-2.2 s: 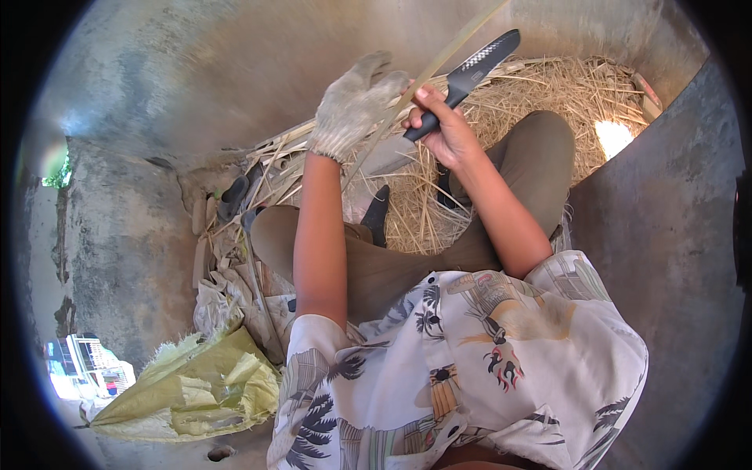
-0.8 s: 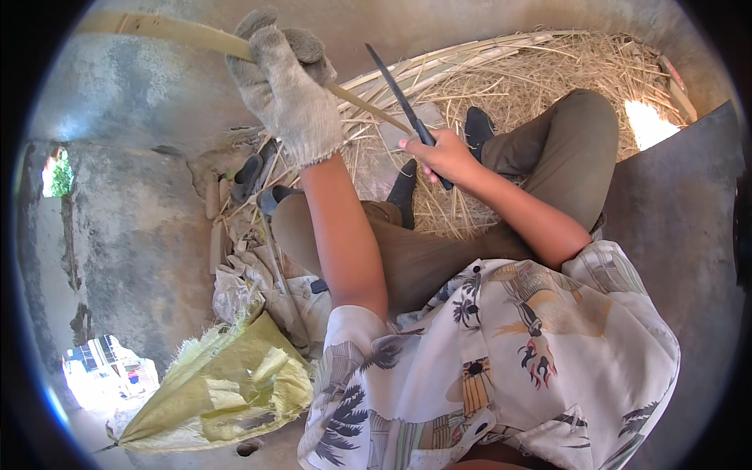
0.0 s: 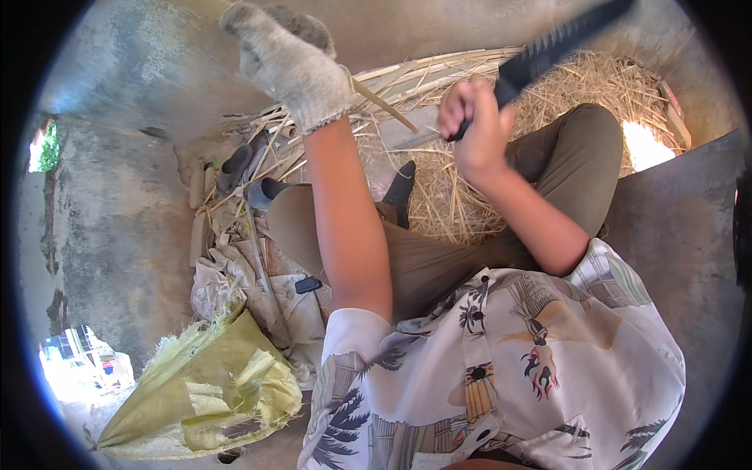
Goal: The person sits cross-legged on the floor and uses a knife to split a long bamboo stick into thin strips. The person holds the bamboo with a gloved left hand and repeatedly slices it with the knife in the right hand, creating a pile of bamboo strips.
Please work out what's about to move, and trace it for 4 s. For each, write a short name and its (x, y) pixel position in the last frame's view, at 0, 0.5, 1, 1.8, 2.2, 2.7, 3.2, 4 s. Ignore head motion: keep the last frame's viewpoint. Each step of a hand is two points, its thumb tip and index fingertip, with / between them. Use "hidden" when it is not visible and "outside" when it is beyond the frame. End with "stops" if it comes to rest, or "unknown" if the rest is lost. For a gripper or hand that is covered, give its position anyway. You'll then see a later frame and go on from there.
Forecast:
black knife: (523, 70) (434, 107) (456, 101) (501, 74) (516, 68) (425, 141) (392, 105) (462, 26)
long bamboo stick: (358, 89) (386, 66) (411, 63) (408, 81) (399, 75) (388, 69) (338, 73) (265, 84)
left hand: (218, 23)/(271, 24) outside outside outside outside/(324, 6) outside (230, 18)/(267, 15) (189, 82)/(236, 61)
right hand: (447, 92)/(453, 115) (442, 105)/(446, 121) (456, 122)/(467, 131) (490, 105)/(504, 121) (490, 83)/(504, 106) (420, 164)/(423, 169) (395, 136)/(401, 141) (435, 52)/(448, 71)

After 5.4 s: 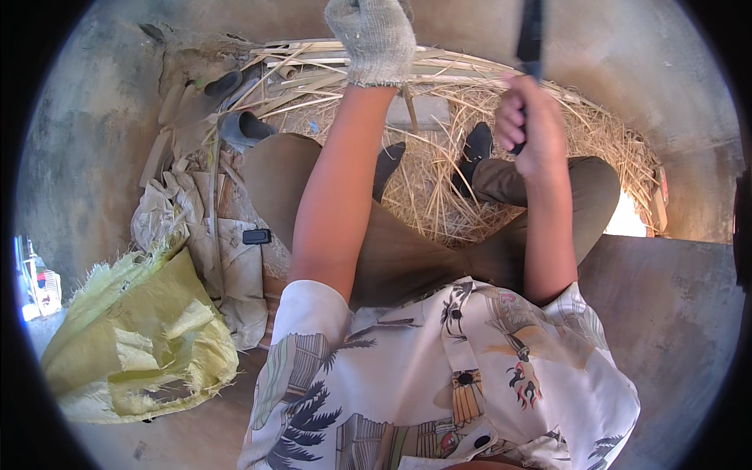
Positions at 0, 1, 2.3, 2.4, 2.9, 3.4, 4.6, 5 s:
black knife: (530, 56) (631, 134) (413, 113) (407, 100) (393, 87) (420, 152) (383, 84) (336, 61)
long bamboo stick: (407, 96) (401, 73) (376, 47) (356, 32) (365, 30) (345, 18) (297, 14) (269, 26)
left hand: outside outside outside outside outside outside (187, 1)/(272, 4) (173, 23)/(247, 24)
right hand: (504, 83)/(514, 108) (554, 93)/(549, 123) (414, 131)/(422, 139) (406, 131)/(413, 139) (394, 113)/(404, 131) (415, 175)/(420, 184) (385, 97)/(389, 121) (361, 92)/(367, 117)

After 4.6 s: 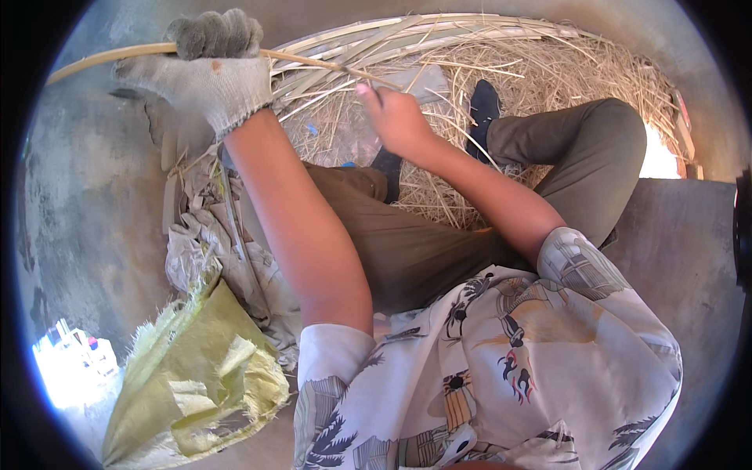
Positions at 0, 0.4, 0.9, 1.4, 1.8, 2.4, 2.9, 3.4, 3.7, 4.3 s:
black knife: (358, 75) (296, 71) (372, 76) (392, 81) (393, 65) (426, 91) (410, 99) (392, 94) (431, 93) (414, 59)
long bamboo stick: (223, 49) (206, 71) (218, 53) (237, 27) (244, 30) (260, 19) (170, 127) (159, 226) (188, 261) (245, 32)
left hand: (110, 95)/(192, 53) (112, 114)/(180, 81) (109, 91)/(188, 57) (121, 79)/(208, 41) (133, 79)/(220, 37) (130, 73)/(231, 34) (46, 318)/(70, 252) (123, 416)/(134, 395) (124, 419)/(142, 416) (96, 97)/(208, 36)
right hand: (364, 89)/(379, 111) (332, 95)/(352, 115) (377, 86)/(386, 116) (393, 81)/(405, 119) (403, 74)/(416, 107) (423, 108)/(426, 123) (415, 107)/(424, 123) (391, 107)/(402, 123) (430, 101)/(438, 125) (415, 64)/(424, 89)

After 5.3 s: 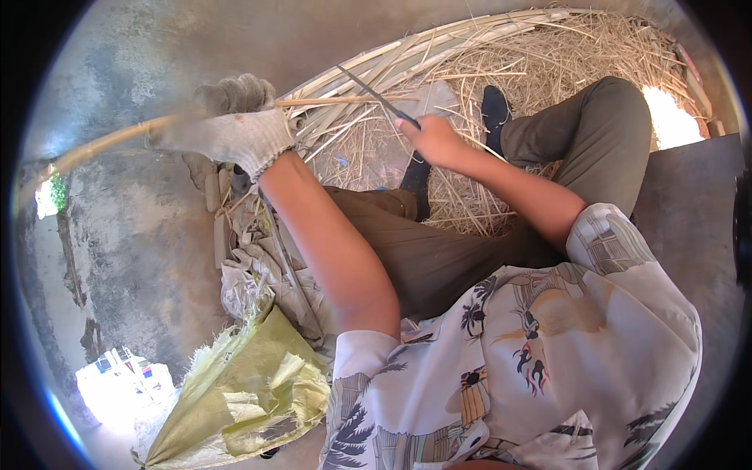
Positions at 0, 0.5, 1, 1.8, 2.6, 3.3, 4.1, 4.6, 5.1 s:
black knife: (388, 106) (402, 69) (424, 114) (415, 103) (430, 107) (441, 92) (416, 71) (405, 69) (474, 64)
long bamboo stick: (235, 109) (247, 107) (246, 104) (219, 249) (240, 307) (266, 147) (236, 107) (266, 87) (390, 54)
left hand: (152, 158)/(212, 122) (162, 159)/(223, 108) (157, 167)/(228, 117) (128, 349)/(167, 307) (204, 458)/(214, 429) (138, 179)/(211, 202) (184, 78)/(205, 114) (221, 52)/(237, 91) outside
right hand: (397, 109)/(412, 127) (402, 96)/(418, 117) (417, 127)/(435, 141) (415, 125)/(433, 138) (422, 114)/(434, 126) (440, 91)/(441, 110) (402, 97)/(406, 129) (412, 83)/(418, 111) (475, 80)/(465, 111)

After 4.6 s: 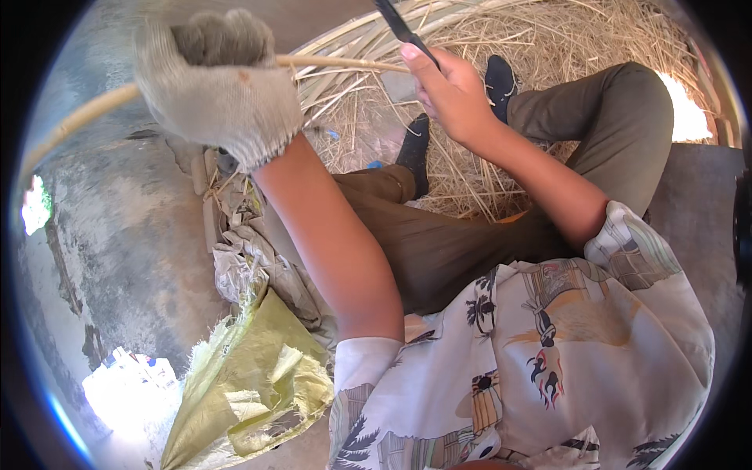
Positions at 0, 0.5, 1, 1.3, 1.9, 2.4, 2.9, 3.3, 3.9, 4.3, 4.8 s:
black knife: (403, 33) (488, 30) (467, 1) outside outside (417, 39) outside (505, 30) (439, 56) (428, 80) (417, 74)
long bamboo stick: (223, 66) (388, 11) outside outside (251, 6) (359, 5) outside (261, 16) (274, 10) (298, 6) (294, 19)
right hand: (413, 50)/(419, 83) (489, 49)/(475, 83) (475, 36)/(470, 80) (447, 27)/(452, 66) (483, 13)/(471, 62) (439, 34)/(452, 79) (475, 13)/(478, 55) (503, 40)/(502, 79) (443, 85)/(441, 117) (462, 95)/(457, 124) (422, 102)/(444, 138)

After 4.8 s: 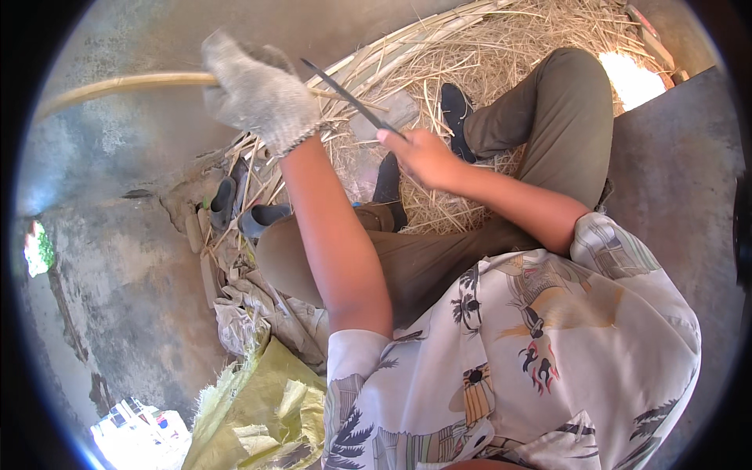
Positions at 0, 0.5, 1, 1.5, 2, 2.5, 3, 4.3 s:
black knife: (367, 114) (359, 109) (413, 112) (389, 96) (386, 51) (357, 108) (359, 47) (371, 101)
long bamboo stick: (261, 85) (241, 95) (238, 99) (220, 101) (241, 78) (225, 93) (217, 98) (236, 93)
left hand: (219, 44)/(243, 55) (207, 59)/(234, 73) (202, 65)/(225, 79) (163, 100)/(218, 86) (151, 105)/(224, 85) (131, 133)/(208, 92) (133, 142)/(203, 105) (146, 134)/(219, 96)
right hand: (374, 136)/(400, 165) (376, 128)/(404, 155) (401, 119)/(412, 143) (398, 131)/(410, 151) (381, 79)/(386, 113) (362, 117)/(390, 146) (376, 59)/(395, 97) (387, 113)/(419, 140)

